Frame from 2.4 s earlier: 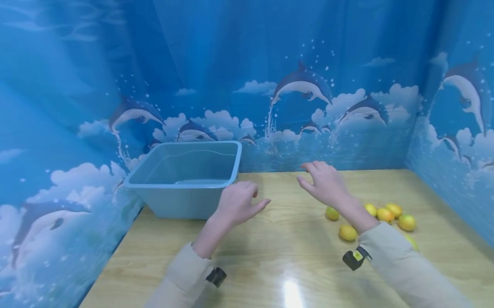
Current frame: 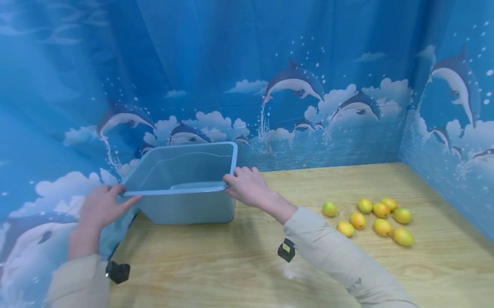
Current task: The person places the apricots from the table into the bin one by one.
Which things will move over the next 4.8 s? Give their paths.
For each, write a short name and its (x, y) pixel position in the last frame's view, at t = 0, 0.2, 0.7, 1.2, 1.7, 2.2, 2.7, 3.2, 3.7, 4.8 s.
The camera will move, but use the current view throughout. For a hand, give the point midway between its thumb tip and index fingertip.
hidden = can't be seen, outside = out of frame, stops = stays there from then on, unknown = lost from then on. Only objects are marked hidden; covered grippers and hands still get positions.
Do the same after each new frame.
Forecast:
light blue plastic bin: (185, 184) (188, 184) (201, 185) (215, 185) (230, 185) (248, 185) (264, 187) (276, 190) (287, 192) (301, 195)
left hand: (132, 195) (135, 194) (146, 196) (160, 194) (177, 194) (193, 201) (208, 203) (219, 205) (228, 208) (244, 216)
right hand: (224, 187) (227, 187) (243, 187) (260, 188) (279, 189) (300, 191) (319, 194) (332, 196) (345, 198) (366, 205)

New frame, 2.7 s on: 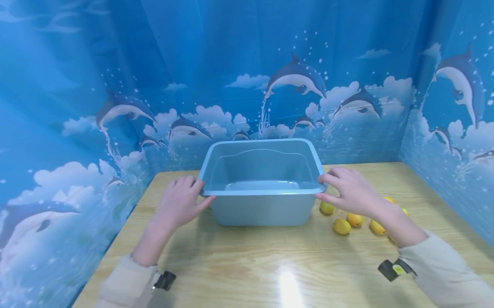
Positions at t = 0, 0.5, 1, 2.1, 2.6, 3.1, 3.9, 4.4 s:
light blue plastic bin: (262, 183) (274, 186) (285, 188) (300, 192) stops
left hand: (206, 198) (217, 200) (226, 202) (241, 211) (241, 209) (255, 214) stops
right hand: (317, 191) (331, 194) (343, 196) (364, 204) (370, 197) (375, 197) (396, 207) (399, 214)

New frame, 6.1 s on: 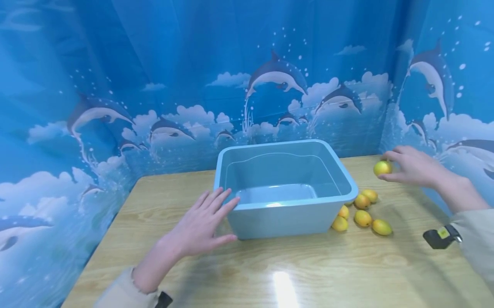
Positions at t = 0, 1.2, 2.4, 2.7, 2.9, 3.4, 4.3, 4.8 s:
greenish-yellow apricot: (383, 169) (346, 134) (314, 194) hidden hidden hidden hidden hidden
right hand: (379, 170) (342, 136) (328, 139) (343, 144) (352, 152) (366, 172) (371, 192) (370, 196)

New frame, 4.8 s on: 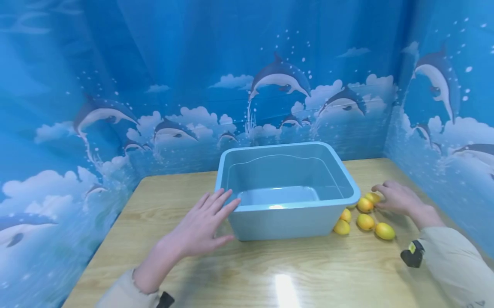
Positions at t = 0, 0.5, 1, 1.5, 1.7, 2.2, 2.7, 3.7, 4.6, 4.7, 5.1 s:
yellow-orange apricot: (373, 198) (373, 198) (375, 198) (381, 187) (380, 181) (369, 163) (355, 144) (328, 137) hidden hidden hidden
right hand: (373, 200) (371, 200) (373, 200) (378, 190) (377, 184) (366, 165) (352, 147) (326, 139) (351, 162) (355, 167) (365, 186)

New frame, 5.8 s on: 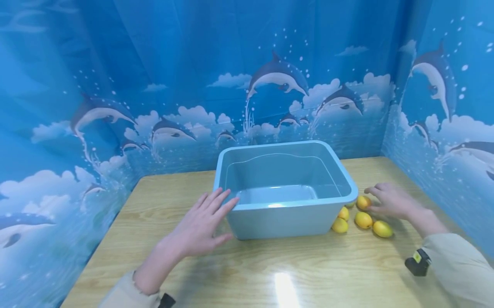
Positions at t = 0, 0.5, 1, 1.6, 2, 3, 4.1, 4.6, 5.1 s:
orange apricot: (364, 203) (364, 202) (367, 197) (371, 174) (365, 160) (339, 131) (288, 193) stops
right hand: (365, 202) (362, 204) (364, 199) (367, 177) (361, 164) (335, 133) (326, 137) (340, 149) (354, 174)

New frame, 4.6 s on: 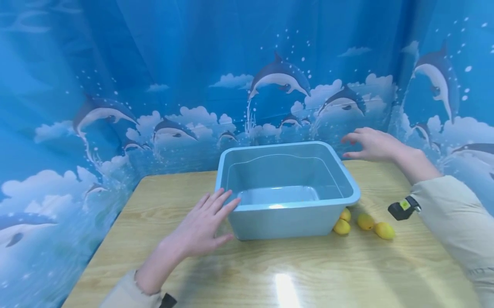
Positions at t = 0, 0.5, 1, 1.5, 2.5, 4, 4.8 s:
yellow apricot: hidden hidden hidden hidden hidden (364, 188) (367, 172)
right hand: (342, 150) (356, 176) (356, 189) (353, 197) (347, 202) (361, 192) (365, 174)

